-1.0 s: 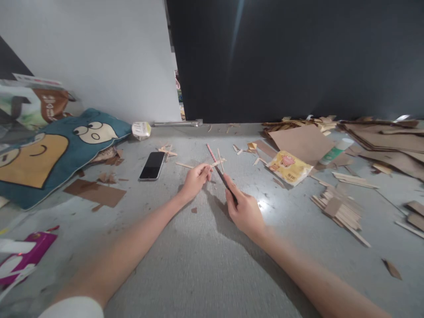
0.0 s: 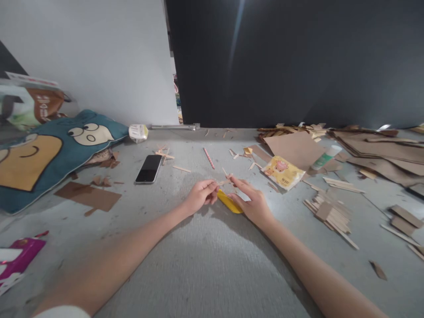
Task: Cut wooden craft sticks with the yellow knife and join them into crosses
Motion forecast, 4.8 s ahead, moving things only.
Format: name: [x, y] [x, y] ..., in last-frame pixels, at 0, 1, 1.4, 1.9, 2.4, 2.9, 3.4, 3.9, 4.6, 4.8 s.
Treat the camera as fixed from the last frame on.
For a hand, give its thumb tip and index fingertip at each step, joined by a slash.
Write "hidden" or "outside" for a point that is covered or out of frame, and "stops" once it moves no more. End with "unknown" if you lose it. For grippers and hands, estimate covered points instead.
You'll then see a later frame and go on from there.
wooden craft stick cross: [227, 180] [223, 187] [227, 188] [228, 189] [228, 190] [228, 191] [228, 194] stops
left hand: [220, 182]/[217, 193] [224, 187]/[221, 197] [226, 189]/[222, 198] [226, 188]/[224, 198] [226, 188]/[223, 198] [225, 187]/[224, 199] [219, 198]/[226, 199] [222, 199]/[227, 201] [229, 194]/[222, 208] [230, 193]/[222, 206]
right hand: [230, 194]/[226, 176] [229, 192]/[222, 185] [230, 191]/[223, 187] [231, 191]/[225, 188] [226, 200]/[224, 187] [225, 204]/[224, 187] [233, 208]/[233, 185] [239, 198]/[235, 190] [236, 196]/[227, 196] [237, 193]/[229, 195]

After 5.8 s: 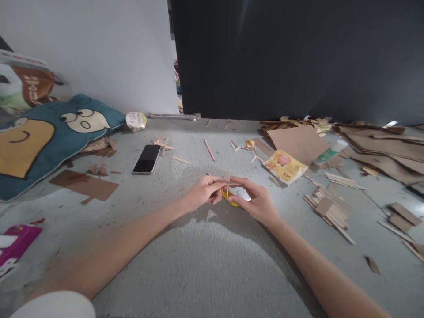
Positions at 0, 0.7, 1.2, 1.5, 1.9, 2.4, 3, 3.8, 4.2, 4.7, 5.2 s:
yellow and black utility knife: [227, 195] [227, 195] [227, 195] [227, 195] [227, 195] [228, 184] [224, 185] [222, 186] stops
wooden craft stick cross: [228, 184] [231, 186] [233, 187] [234, 187] [234, 180] [207, 156] [217, 167] stops
left hand: [227, 182]/[225, 194] [230, 187]/[227, 198] [230, 185]/[228, 198] [229, 185]/[224, 198] [224, 180]/[222, 191] [200, 161]/[201, 171] [210, 170]/[207, 179] stops
right hand: [228, 197]/[227, 180] [234, 186]/[226, 185] [234, 183]/[230, 187] [238, 184]/[232, 186] [242, 181]/[237, 178] [229, 191]/[227, 190] [226, 190]/[221, 176] [223, 192]/[218, 177] stops

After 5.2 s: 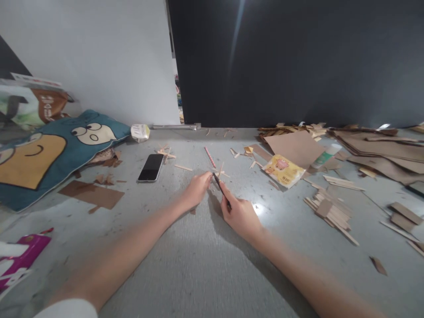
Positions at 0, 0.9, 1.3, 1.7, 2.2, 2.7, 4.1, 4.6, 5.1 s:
yellow and black utility knife: [223, 193] [225, 188] [225, 187] [226, 189] [226, 188] [226, 188] [230, 186] [230, 186] [226, 189]
wooden craft stick cross: [219, 172] [216, 163] [218, 165] [218, 164] [216, 164] [218, 164] [219, 165] [219, 166] [224, 172]
left hand: [212, 176]/[209, 186] [209, 168]/[210, 177] [211, 169]/[211, 179] [211, 169]/[211, 179] [210, 169]/[211, 178] [210, 169]/[212, 178] [210, 179]/[217, 172] [209, 178]/[215, 173] [212, 181]/[219, 176]
right hand: [224, 198]/[220, 182] [227, 197]/[222, 180] [228, 197]/[222, 181] [228, 197]/[222, 181] [227, 197]/[222, 181] [228, 197]/[223, 181] [235, 193]/[228, 182] [235, 193]/[229, 182] [227, 196]/[222, 189]

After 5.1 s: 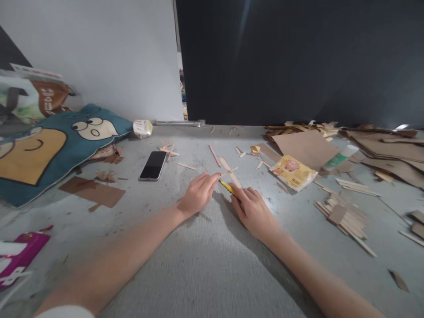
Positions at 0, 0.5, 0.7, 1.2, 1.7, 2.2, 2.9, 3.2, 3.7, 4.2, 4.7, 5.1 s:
yellow and black utility knife: [232, 191] [236, 199] stops
wooden craft stick cross: [231, 172] [236, 175] [241, 183] [244, 187] [240, 190] [239, 191] stops
left hand: [216, 182]/[224, 176] [225, 183]/[224, 192] [231, 189]/[229, 200] [231, 193]/[228, 203] [232, 192]/[229, 203] [232, 192]/[228, 204] [232, 191]/[226, 203] [232, 189]/[224, 202] [233, 191]/[225, 204] [234, 188]/[229, 201] stops
right hand: [232, 198]/[227, 189] [242, 191]/[248, 175] [244, 191]/[246, 174] [246, 192]/[242, 190] [245, 192]/[237, 193] [246, 191]/[236, 191] [244, 193]/[236, 193] [241, 192]/[236, 193] [239, 194]/[232, 194] [238, 195]/[229, 190] [240, 194]/[229, 188] [239, 192]/[230, 191]

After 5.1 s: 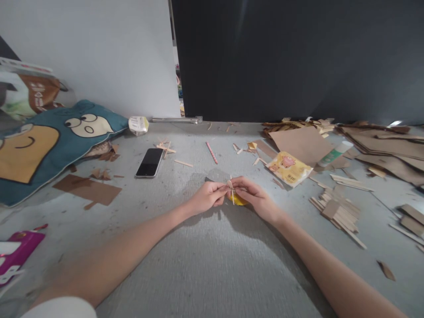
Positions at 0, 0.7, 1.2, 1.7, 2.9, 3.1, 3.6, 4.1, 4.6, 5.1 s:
yellow and black utility knife: [233, 197] [233, 197] [233, 197] [233, 197] [233, 197] [229, 194] [235, 181] [227, 184] stops
wooden craft stick cross: [232, 189] [233, 189] [234, 190] [233, 191] [236, 182] [222, 168] [214, 164] [218, 167] stops
left hand: [230, 187]/[226, 199] [231, 187]/[226, 200] [233, 187]/[227, 200] [234, 190]/[226, 203] [225, 182]/[223, 193] [213, 170]/[213, 180] [206, 166]/[208, 175] [208, 169]/[208, 179] stops
right hand: [236, 189]/[227, 188] [235, 189]/[229, 189] [235, 190]/[230, 191] [233, 191]/[228, 190] [243, 184]/[239, 179] [233, 190]/[237, 184] [236, 189]/[234, 180] [230, 193]/[224, 176] stops

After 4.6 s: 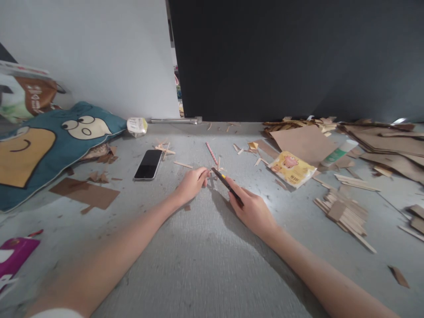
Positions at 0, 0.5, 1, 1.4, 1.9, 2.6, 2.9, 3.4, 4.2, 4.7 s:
yellow and black utility knife: [229, 186] [230, 187] [231, 187] [229, 188] [230, 187] [230, 188] [229, 191] [234, 186] [247, 179] [244, 180]
wooden craft stick cross: [219, 169] [219, 169] [220, 170] [219, 170] [219, 170] [220, 170] [220, 172] [221, 170] [219, 168] [228, 190]
left hand: [208, 171]/[208, 181] [211, 171]/[210, 181] [210, 172]/[208, 183] [210, 173]/[208, 183] [210, 173]/[209, 182] [210, 173]/[208, 183] [211, 174]/[209, 185] [212, 174]/[211, 183] [211, 170]/[212, 174] [225, 191]/[219, 191]
right hand: [231, 195]/[225, 177] [232, 195]/[225, 178] [232, 196]/[225, 179] [232, 196]/[225, 179] [232, 196]/[225, 179] [232, 196]/[225, 179] [230, 198]/[223, 182] [233, 193]/[229, 178] [244, 189]/[246, 171] [235, 188]/[231, 183]

